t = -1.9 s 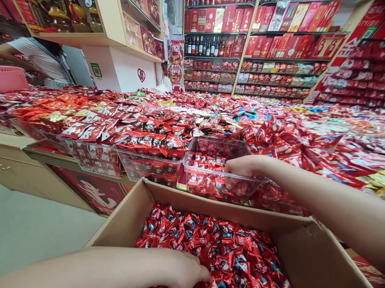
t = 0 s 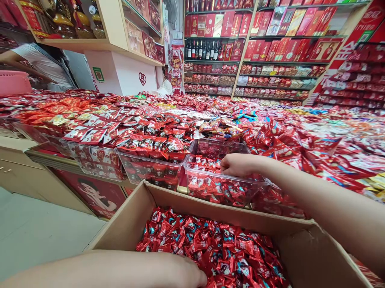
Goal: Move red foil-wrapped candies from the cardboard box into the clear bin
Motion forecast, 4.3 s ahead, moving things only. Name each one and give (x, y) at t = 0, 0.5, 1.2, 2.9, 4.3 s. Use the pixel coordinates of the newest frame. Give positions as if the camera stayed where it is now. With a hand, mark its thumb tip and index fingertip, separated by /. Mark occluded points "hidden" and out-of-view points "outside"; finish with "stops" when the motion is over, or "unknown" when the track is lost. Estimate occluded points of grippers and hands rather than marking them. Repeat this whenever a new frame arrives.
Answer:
red foil-wrapped candy: hidden hidden (226, 230) (201, 150) hidden
left hand: outside outside (227, 233)/(225, 232) (226, 246)/(218, 242) (218, 210)/(215, 199)
right hand: (223, 177)/(223, 179) (214, 180)/(218, 184) (230, 243)/(229, 233) (198, 154)/(201, 157) (227, 217)/(221, 210)

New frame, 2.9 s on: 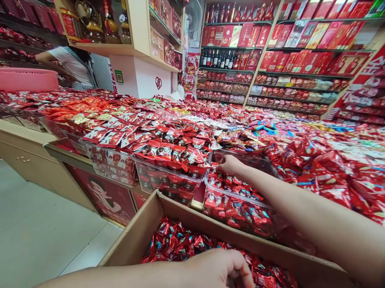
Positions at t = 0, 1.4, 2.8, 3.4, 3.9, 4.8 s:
red foil-wrapped candy: hidden (252, 242) (226, 175) hidden hidden hidden
left hand: outside/(251, 286) (252, 244)/(244, 226) outside outside outside (247, 268)/(240, 256)
right hand: (215, 165)/(219, 169) (260, 252)/(253, 242) (222, 171)/(224, 174) (225, 219)/(224, 223) outside (245, 273)/(245, 265)

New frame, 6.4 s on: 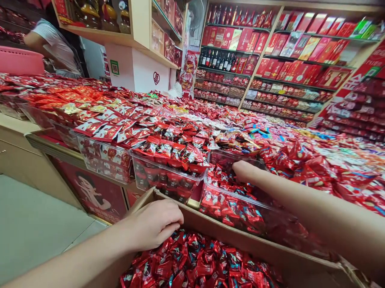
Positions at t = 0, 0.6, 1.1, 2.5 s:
left hand: (178, 225)/(183, 229) (182, 220)/(185, 221) (217, 268)/(216, 262) (269, 263)/(269, 279)
right hand: (232, 176)/(234, 174) (239, 169)/(241, 172) (243, 262)/(250, 267) (273, 178)/(271, 180)

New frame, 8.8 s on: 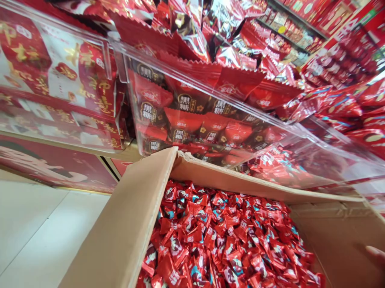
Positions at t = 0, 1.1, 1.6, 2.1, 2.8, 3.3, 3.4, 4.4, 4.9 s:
red foil-wrapped candy: hidden hidden hidden hidden (354, 234) (363, 232) (360, 228) (287, 110) hidden

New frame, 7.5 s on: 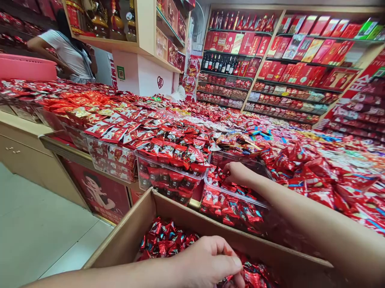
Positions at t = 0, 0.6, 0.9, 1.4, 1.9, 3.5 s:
red foil-wrapped candy: (223, 255) (226, 242) (230, 252) (230, 265) (260, 226) hidden
left hand: (237, 267)/(237, 263) (233, 263)/(233, 220) (240, 269)/(240, 225) (234, 245)/(241, 236) (222, 220)/(245, 251) outside
right hand: (223, 177)/(225, 175) (246, 257)/(239, 243) (241, 282)/(237, 260) (243, 284)/(228, 261) (263, 234)/(250, 207) outside

